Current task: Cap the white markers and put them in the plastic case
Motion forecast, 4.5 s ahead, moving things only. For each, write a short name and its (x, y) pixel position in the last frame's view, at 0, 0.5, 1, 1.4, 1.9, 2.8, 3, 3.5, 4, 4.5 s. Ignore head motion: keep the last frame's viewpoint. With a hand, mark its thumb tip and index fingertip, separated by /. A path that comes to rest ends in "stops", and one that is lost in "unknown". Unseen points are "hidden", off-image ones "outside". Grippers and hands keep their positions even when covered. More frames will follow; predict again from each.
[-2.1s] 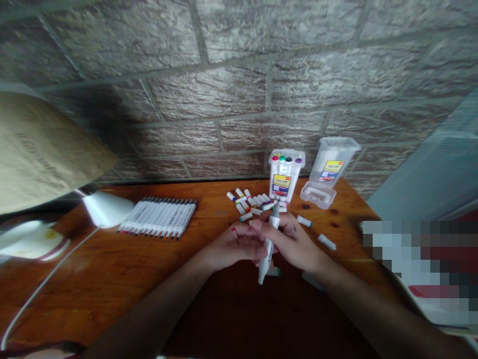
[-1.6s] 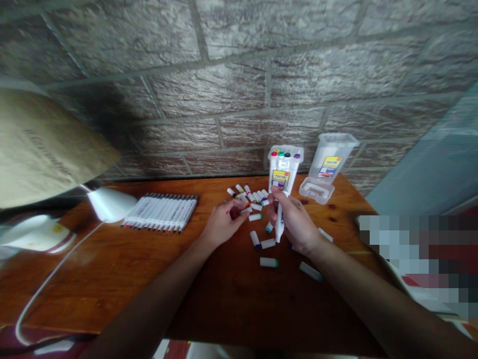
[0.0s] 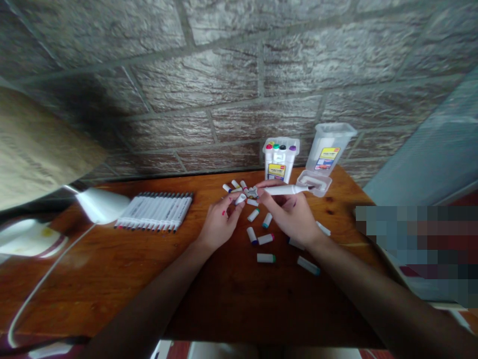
white dual-tip marker: (280, 190) (276, 195) (278, 194) (276, 195) (301, 176) (282, 199) (287, 189) (282, 192) (283, 190) (301, 181)
white marker cap with teal end: (240, 199) (242, 200) (247, 202) (247, 202) (249, 204) (248, 203) (253, 209) stops
left hand: (244, 203)/(246, 196) (245, 204)/(248, 198) (250, 208)/(252, 201) (249, 207)/(251, 199) (252, 211)/(253, 203) (251, 210)/(251, 202) (255, 216)/(256, 205) stops
right hand: (260, 191)/(256, 192) (261, 191)/(255, 184) (257, 196)/(251, 195) (257, 196)/(253, 197) (281, 169)/(276, 170) (264, 191)/(256, 182) (268, 184)/(261, 177) (259, 196)/(257, 203) (262, 191)/(259, 200) (280, 172)/(274, 170)

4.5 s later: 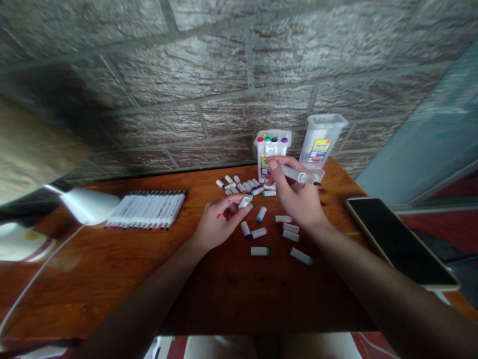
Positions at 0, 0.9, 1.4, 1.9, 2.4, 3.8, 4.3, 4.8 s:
white dual-tip marker: (292, 174) (282, 183) (270, 188) (284, 180) (270, 187) (267, 188) (281, 178) (272, 187)
right hand: (271, 165)/(266, 163) (261, 175)/(255, 172) (247, 189)/(247, 202) (262, 172)/(256, 175) (250, 187)/(246, 194) (248, 187)/(259, 208) (260, 173)/(256, 177) (249, 185)/(257, 205)

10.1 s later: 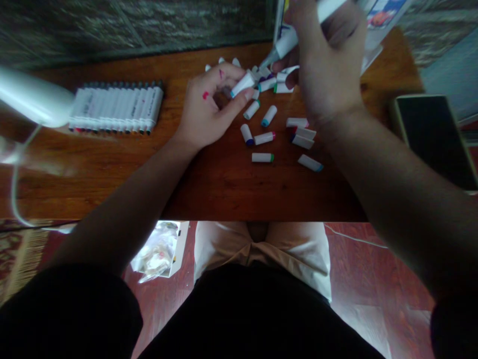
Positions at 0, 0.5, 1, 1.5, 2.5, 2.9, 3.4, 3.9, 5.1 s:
white dual-tip marker: (308, 22) (318, 8) (308, 21) (299, 19) outside (321, 7) (319, 4) outside (321, 3)
white marker cap with teal end: (242, 86) (241, 79) (243, 84) (241, 86) (243, 81) (240, 75) (244, 82) (246, 77) (244, 81)
right hand: outside/(289, 25) (276, 1)/(279, 43) (269, 9)/(268, 45) (252, 31)/(257, 45) outside/(287, 8) (263, 21)/(268, 28) (266, 16)/(268, 32) outside/(277, 20) (266, 18)/(264, 29)

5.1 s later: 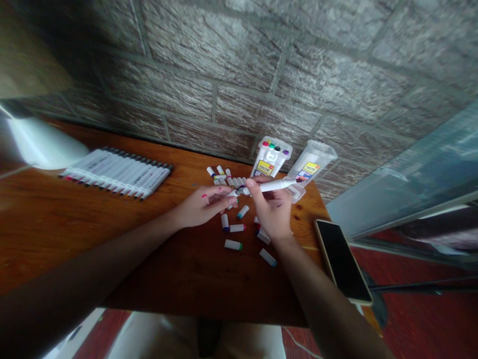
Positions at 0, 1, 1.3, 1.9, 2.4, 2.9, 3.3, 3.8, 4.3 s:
left hand: (237, 200)/(237, 200) (237, 201)/(236, 202) (236, 200)/(236, 197) (233, 199)/(231, 191) stops
right hand: (247, 183)/(246, 183) (247, 181)/(248, 181) (258, 175)/(258, 177) (256, 176)/(255, 178) (245, 184)/(246, 184) (239, 187)/(240, 186) (246, 181)/(247, 183) (239, 189)/(240, 187) (257, 172)/(253, 178)

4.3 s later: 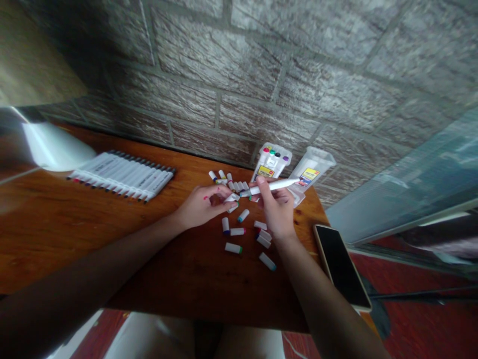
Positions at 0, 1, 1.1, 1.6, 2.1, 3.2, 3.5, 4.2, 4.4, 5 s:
white dual-tip marker: (273, 186) (268, 194) (266, 196) (274, 192) (278, 190) (273, 191) (273, 190) (271, 196) (274, 194) (278, 198)
right hand: (259, 177)/(255, 183) (251, 190)/(244, 196) (248, 193)/(241, 197) (261, 184)/(254, 188) (266, 181)/(260, 184) (262, 181)/(256, 184) (260, 182)/(254, 185) (278, 185)/(264, 183) (280, 184)/(263, 184) (283, 179)/(271, 190)

